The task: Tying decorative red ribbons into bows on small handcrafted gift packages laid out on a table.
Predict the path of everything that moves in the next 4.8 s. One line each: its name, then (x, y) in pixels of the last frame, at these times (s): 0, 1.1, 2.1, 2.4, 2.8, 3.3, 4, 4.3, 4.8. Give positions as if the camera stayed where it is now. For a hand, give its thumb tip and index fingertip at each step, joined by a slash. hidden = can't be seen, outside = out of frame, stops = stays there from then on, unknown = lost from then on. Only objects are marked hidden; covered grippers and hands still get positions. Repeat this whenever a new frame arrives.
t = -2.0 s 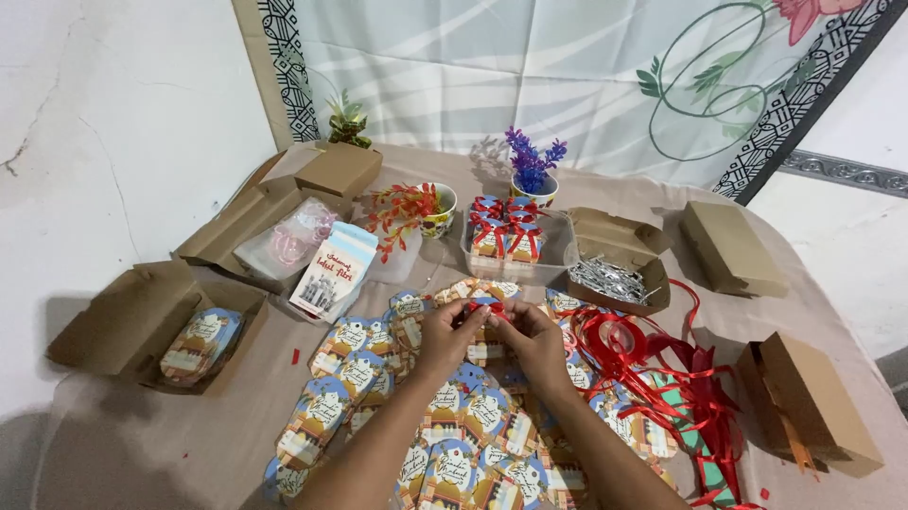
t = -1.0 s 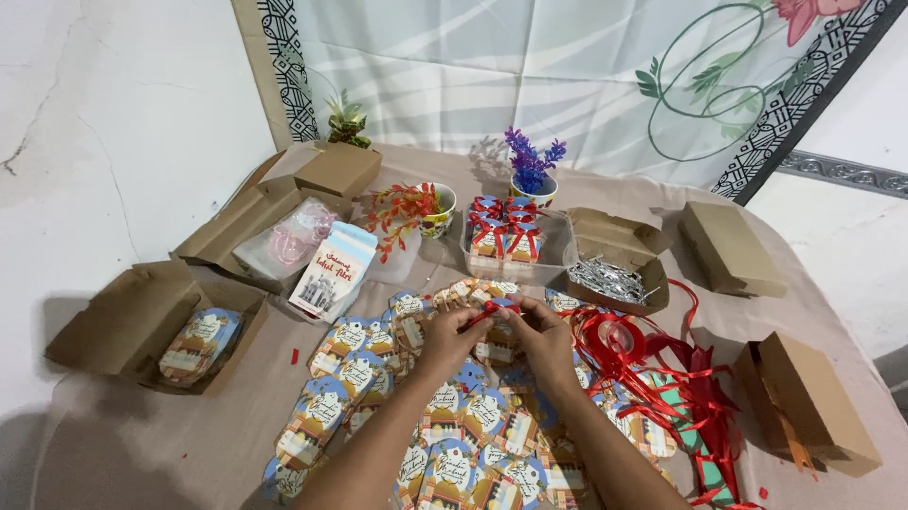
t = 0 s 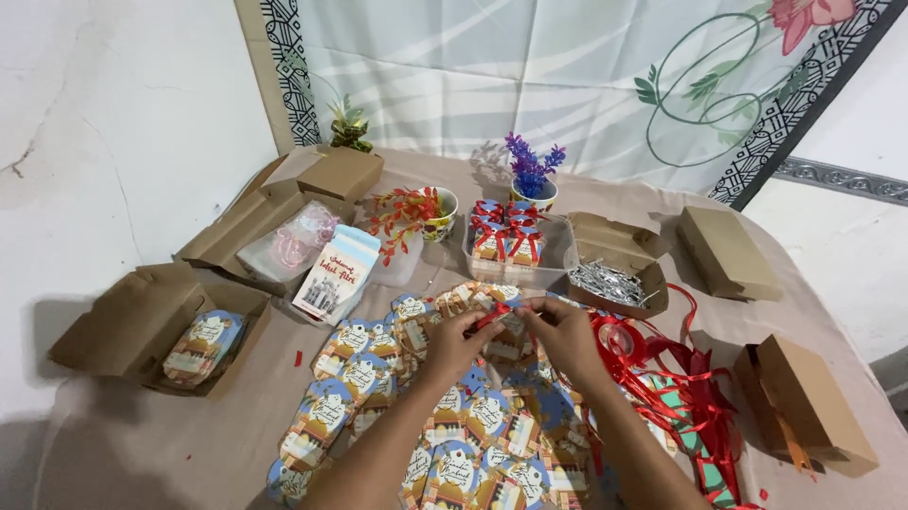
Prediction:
printed gift tag with red bow: (504, 324) (489, 237) (487, 245) stops
short red ribbon piece: hidden hidden hidden hidden (677, 350) (681, 316) (521, 332) (515, 327) (497, 304)
mint green ribbon: (680, 424) (680, 424) (680, 424) (680, 424) (691, 412) (669, 374) (658, 362) stops
left hand: (499, 325)/(496, 332) (501, 332)/(498, 332) (503, 332)/(503, 336) (501, 332)/(501, 335) (502, 331)/(501, 336) (502, 328)/(504, 336) (524, 338)/(519, 299) (498, 323)/(504, 319) (477, 312)/(476, 306)
right hand: (514, 317)/(516, 310) (498, 238)/(500, 229) (689, 382)/(680, 390) (680, 376)/(664, 367) (695, 349)/(687, 359) (693, 314)/(693, 323) (553, 334)/(542, 323) (532, 331)/(524, 324) (555, 299)/(558, 292)

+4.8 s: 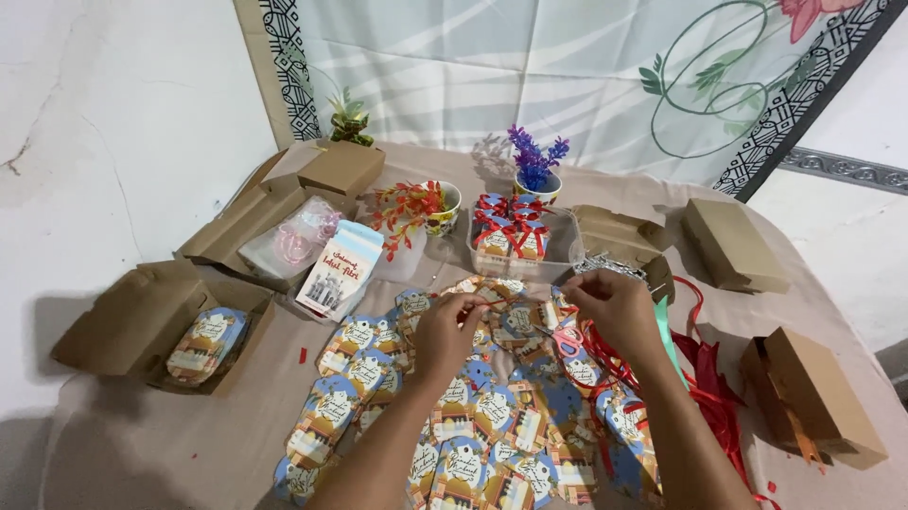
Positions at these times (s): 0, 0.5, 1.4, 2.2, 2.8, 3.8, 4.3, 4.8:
short red ribbon piece: (504, 300) (495, 271) (489, 288) (489, 293) (496, 307) (504, 320) (499, 309) (497, 312)
left hand: (483, 308)/(482, 303) (463, 297)/(463, 294) (490, 302)/(490, 305) (492, 305)/(491, 304) (493, 307)/(490, 308) (498, 326)/(501, 330) (497, 322)/(498, 326) (500, 315)/(499, 324)
right hand: (563, 294)/(565, 288) (551, 273)/(547, 266) (503, 308)/(499, 301) (496, 309)/(497, 306) (498, 312)/(497, 314) (523, 295)/(517, 303) (510, 307)/(511, 297) (511, 308)/(506, 305)

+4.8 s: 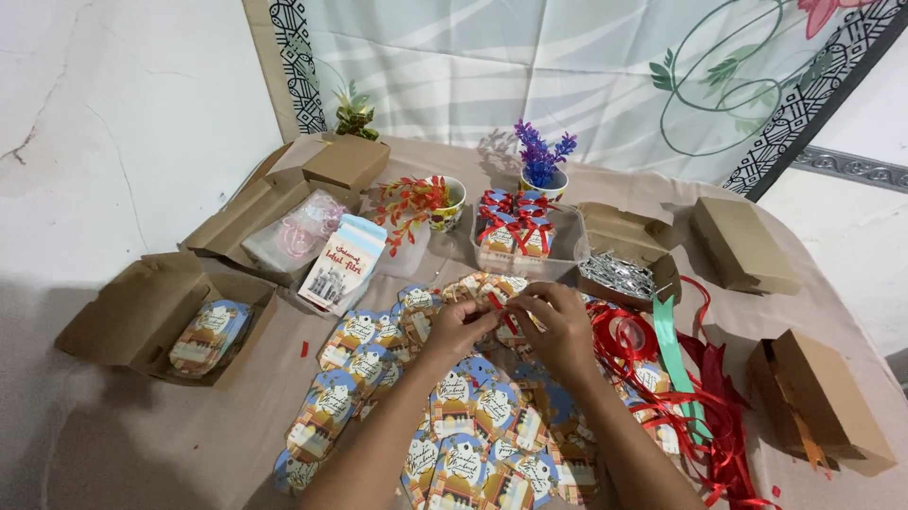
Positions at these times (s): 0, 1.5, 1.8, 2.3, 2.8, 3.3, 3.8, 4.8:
right hand: (516, 305)/(511, 302) (516, 309)/(508, 310) (527, 314)/(509, 293) (519, 306)/(521, 305) (514, 308)/(511, 306) (513, 312)/(512, 307) (510, 317)/(504, 317) (503, 318)/(507, 315)

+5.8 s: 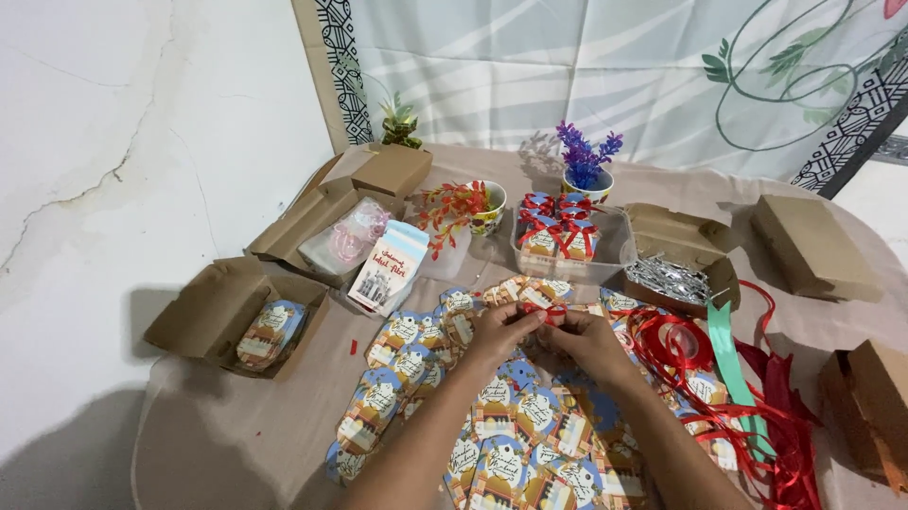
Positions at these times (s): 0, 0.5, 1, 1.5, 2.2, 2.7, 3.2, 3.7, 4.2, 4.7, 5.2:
short red ribbon piece: (543, 313) (543, 314) (548, 319) (547, 313) (549, 318) (548, 324) (550, 327) (552, 325) (548, 321) (562, 320) (563, 321)
silver twist tie: hidden hidden hidden hidden hidden hidden hidden hidden (664, 228) (578, 315) (565, 321)
left hand: (551, 314)/(544, 326) (550, 316)/(542, 328) (550, 327)/(548, 333) (547, 319)/(545, 319) (553, 328)/(549, 331) (546, 331)/(543, 340) (548, 332)/(545, 339) (548, 327)/(545, 337) (547, 325)/(546, 329) (560, 324)/(563, 318) (563, 323)/(562, 318)
right hand: (535, 329)/(537, 334) (533, 333)/(535, 335) (553, 318)/(552, 324) (544, 328)/(549, 329) (548, 320)/(548, 321) (653, 266)/(648, 265) (664, 262)/(678, 268) (684, 264)/(684, 280) (671, 252)/(676, 238) (582, 318)/(580, 317) (569, 334)/(566, 329)

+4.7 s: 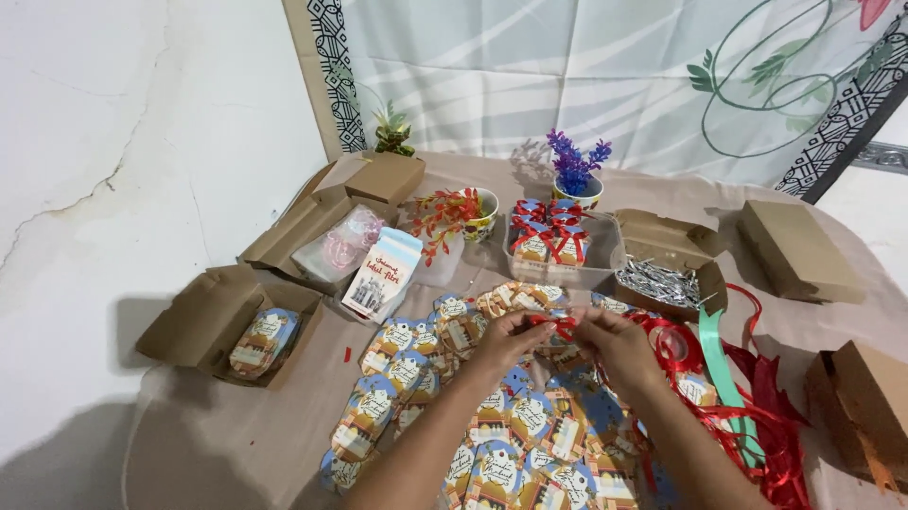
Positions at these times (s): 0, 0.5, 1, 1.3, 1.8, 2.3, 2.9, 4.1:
short red ribbon piece: (556, 326) (557, 326) (555, 325) (555, 325) (552, 325) (539, 317) (534, 317) (545, 329)
silver twist tie: (572, 320) (559, 326) (557, 325) (555, 325) (552, 325) (543, 329) (541, 333) (548, 348)
left hand: (554, 329)/(557, 324) (557, 328)/(556, 324) (556, 324)/(552, 324) (556, 324)/(549, 328) (557, 324)/(547, 333) (539, 316)/(530, 322) (532, 315)/(525, 323) (556, 333)/(551, 340)
right hand: (575, 324)/(574, 322) (563, 339)/(560, 335) (557, 337)/(554, 331) (559, 337)/(556, 334) (555, 341)/(553, 339) (540, 352)/(543, 342) (542, 351)/(549, 352) (549, 333)/(545, 337)

